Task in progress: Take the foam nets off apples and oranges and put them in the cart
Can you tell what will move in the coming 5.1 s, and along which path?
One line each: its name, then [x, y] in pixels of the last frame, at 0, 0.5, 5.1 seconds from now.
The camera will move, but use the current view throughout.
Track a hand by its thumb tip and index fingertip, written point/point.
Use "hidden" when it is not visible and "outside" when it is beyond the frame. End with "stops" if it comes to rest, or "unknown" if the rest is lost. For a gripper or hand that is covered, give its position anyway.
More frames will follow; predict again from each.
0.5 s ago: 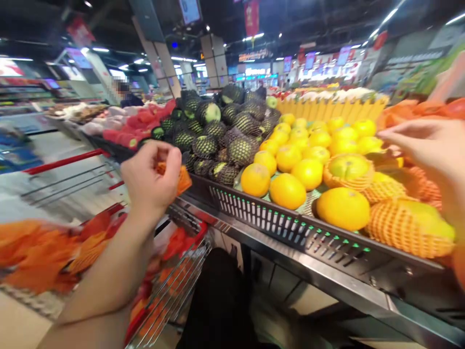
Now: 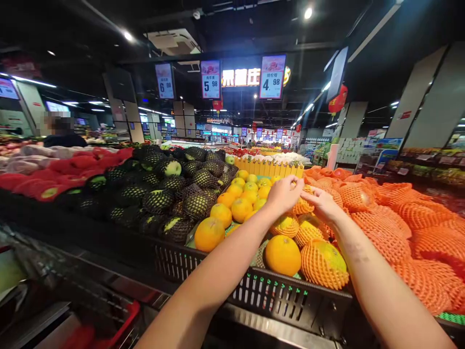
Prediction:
orange foam net: [304, 201] [290, 195] [291, 186]
left hand: [301, 181]/[299, 188] [275, 189]/[279, 187] [284, 175]/[292, 180]

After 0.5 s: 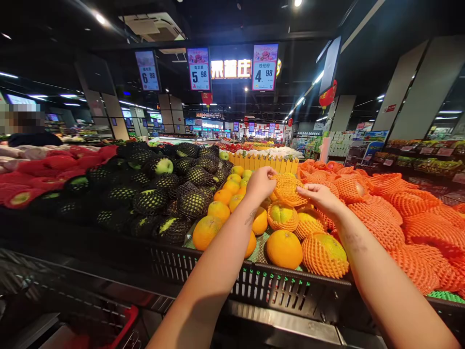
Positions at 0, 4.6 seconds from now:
left hand: [274, 184]/[278, 182] [283, 169]/[291, 175]

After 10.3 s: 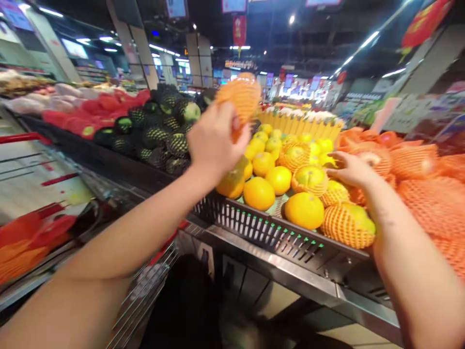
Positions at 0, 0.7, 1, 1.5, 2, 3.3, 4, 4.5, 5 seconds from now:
orange foam net: [240, 99] [285, 124] [292, 123] [301, 123] hidden [288, 109] [285, 109] [284, 109] [317, 130]
yellow-orange orange: hidden [325, 163] [327, 161] [329, 163] [336, 136] [300, 102] [297, 102] [295, 104] [332, 131]
left hand: [243, 127]/[236, 129] [286, 136]/[289, 136] [290, 116]/[287, 129] [294, 123]/[294, 123] unknown

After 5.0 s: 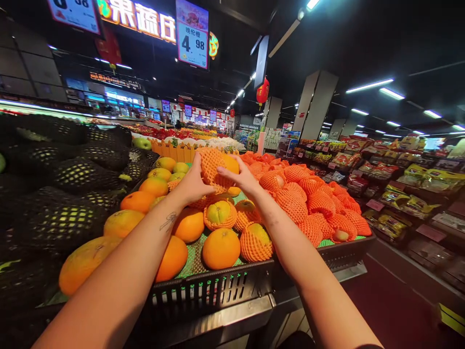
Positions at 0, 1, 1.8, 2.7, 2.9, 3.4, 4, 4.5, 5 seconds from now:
orange foam net: [213, 168] [214, 174] [213, 159] [215, 161] [217, 163] [222, 170] stops
yellow-orange orange: [225, 168] [220, 174] [215, 160] [214, 162] [216, 164] [220, 172] [220, 174] [222, 170] [218, 171]
left hand: [221, 185]/[211, 152] [220, 187]/[210, 166] [218, 180]/[198, 149] [212, 180]/[207, 152] [214, 182]/[208, 153] [217, 188]/[216, 158] [202, 174]/[213, 162] [216, 170]/[212, 167] [221, 184]/[211, 161]

